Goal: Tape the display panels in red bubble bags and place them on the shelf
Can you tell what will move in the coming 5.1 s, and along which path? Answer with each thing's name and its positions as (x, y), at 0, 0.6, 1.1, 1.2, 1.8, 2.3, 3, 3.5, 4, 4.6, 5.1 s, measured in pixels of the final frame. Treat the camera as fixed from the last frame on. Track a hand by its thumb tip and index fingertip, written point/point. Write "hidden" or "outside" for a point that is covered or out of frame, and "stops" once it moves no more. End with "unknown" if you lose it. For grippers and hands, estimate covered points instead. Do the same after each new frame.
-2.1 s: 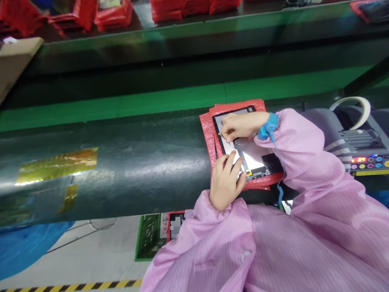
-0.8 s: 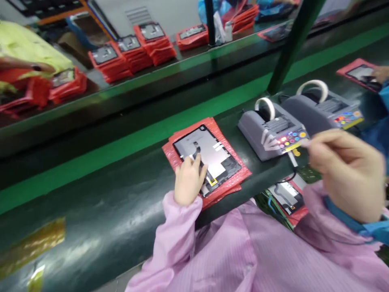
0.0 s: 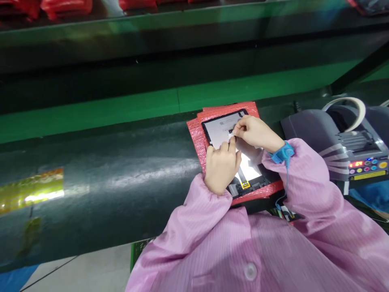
display panel on red bubble bag: (236, 152) (236, 152) (239, 153) (237, 156) (232, 160) (151, 186) (150, 190) stops
short white tape strip: (232, 135) (232, 134) (148, 171) stops
long white tape strip: hidden hidden hidden hidden hidden hidden (287, 201) (218, 161) (218, 159) hidden hidden
left hand: (239, 151)/(232, 137) (239, 151)/(230, 138) (212, 152)/(206, 147) (211, 153)/(208, 150) (217, 162)/(198, 149) (131, 190)/(122, 181) (230, 194)/(227, 180) (234, 188)/(228, 177) (240, 185)/(226, 165) (235, 165)/(226, 149) (238, 160)/(226, 141)
right hand: (238, 133)/(235, 136) (234, 133)/(237, 137) (265, 144)/(267, 150) (262, 162)/(261, 163) (271, 165)/(265, 156) (326, 198)/(324, 197) (266, 193)/(265, 180) (216, 150)/(218, 149) (210, 149)/(214, 142) outside outside

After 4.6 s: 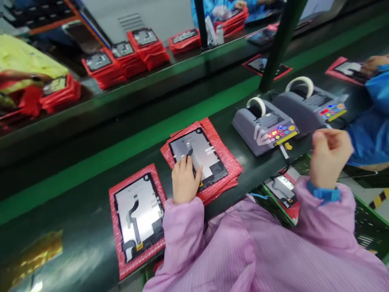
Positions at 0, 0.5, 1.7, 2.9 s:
short white tape strip: (329, 127) (367, 123) (191, 142) (193, 145)
left hand: (203, 164)/(194, 155) (205, 160)/(193, 149) (206, 155)/(193, 148) (183, 165)/(183, 161)
right hand: (299, 135)/(297, 138) (308, 123)/(298, 128) (194, 142)/(198, 147) (217, 146)/(218, 143)

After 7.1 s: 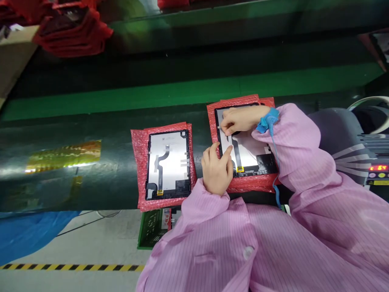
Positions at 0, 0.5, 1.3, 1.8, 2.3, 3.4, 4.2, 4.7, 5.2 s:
display panel on red bubble bag: (244, 141) (244, 141) (244, 141) (244, 141) (244, 141) (184, 148) (175, 162) (171, 170) (171, 170)
display panel on red bubble bag: (377, 55) (377, 55) (377, 55) (377, 55) (377, 55) (377, 55) (377, 55) (344, 72) (303, 94)
long white tape strip: (230, 143) (228, 142) hidden hidden hidden (156, 165) stops
short white tape strip: hidden hidden outside (239, 123) (239, 126) (166, 149) stops
left hand: (227, 157)/(231, 147) (234, 156)/(234, 150) (252, 151)/(247, 134) (254, 149)/(243, 131) (254, 148)/(242, 130) (164, 156)/(159, 151) (297, 68)/(289, 79) unknown
right hand: (226, 137)/(230, 135) (242, 119)/(246, 114) outside (244, 120)/(244, 125) (245, 122)/(243, 126) (279, 152)/(274, 146) (286, 154)/(278, 154) (289, 153)/(280, 153) (294, 151)/(285, 149)

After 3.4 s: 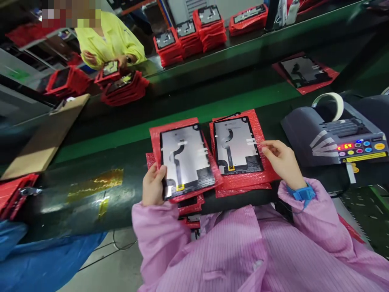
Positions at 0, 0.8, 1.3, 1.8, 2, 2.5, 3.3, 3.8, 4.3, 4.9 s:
display panel on red bubble bag: (185, 160) (178, 173) (175, 180) stops
display panel on red bubble bag: (304, 71) (304, 71) (284, 87) (260, 105) (247, 116) (238, 151) stops
long white tape strip: (351, 173) (351, 173) (351, 173) (351, 173) (351, 173) (351, 173) (226, 154) (225, 155) (225, 156) hidden
left hand: (170, 166)/(167, 165) (266, 85)/(263, 93) unknown
right hand: (262, 149)/(259, 146) (272, 151)/(267, 153) (275, 151)/(269, 152) (277, 148)/(272, 148) (291, 142)/(271, 139) (321, 179)/(326, 179) (223, 146)/(228, 146) (222, 149)/(225, 148) (220, 144)/(221, 135) outside

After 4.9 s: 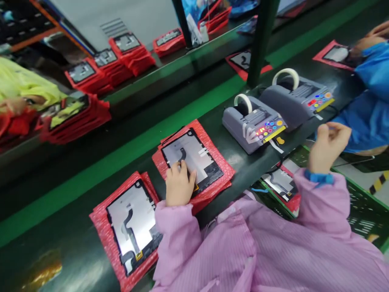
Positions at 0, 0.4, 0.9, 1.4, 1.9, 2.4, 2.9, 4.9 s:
display panel on red bubble bag: (191, 162) (191, 162) (191, 162) (191, 162) (193, 162) (188, 167) (171, 196) hidden
display panel on red bubble bag: (243, 62) (243, 62) (243, 62) (243, 62) (243, 62) (243, 62) (243, 62) (195, 85)
short white tape strip: (318, 117) (247, 134) (180, 149) (185, 149) (123, 208) stops
left hand: (193, 170)/(184, 161) (193, 169)/(184, 159) (195, 165)/(183, 155) (195, 164)/(183, 154) (172, 173)/(166, 168) (168, 184)/(162, 179) (145, 222)/(143, 205) (187, 79)/(185, 81)

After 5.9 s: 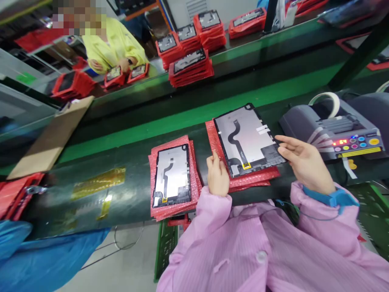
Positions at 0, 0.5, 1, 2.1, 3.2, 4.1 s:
display panel on red bubble bag: (246, 140) (238, 146) stops
long white tape strip: (349, 168) (349, 168) (332, 165) (225, 148) hidden hidden
short white tape strip: hidden hidden hidden hidden outside (233, 130)
left hand: (218, 163)/(218, 150) (227, 165)/(225, 154) (227, 165)/(224, 154) (228, 165)/(227, 151) (242, 148)/(235, 136) (245, 146)/(235, 135)
right hand: (275, 148)/(273, 138) (303, 164)/(300, 158) (335, 159)/(328, 165) unknown

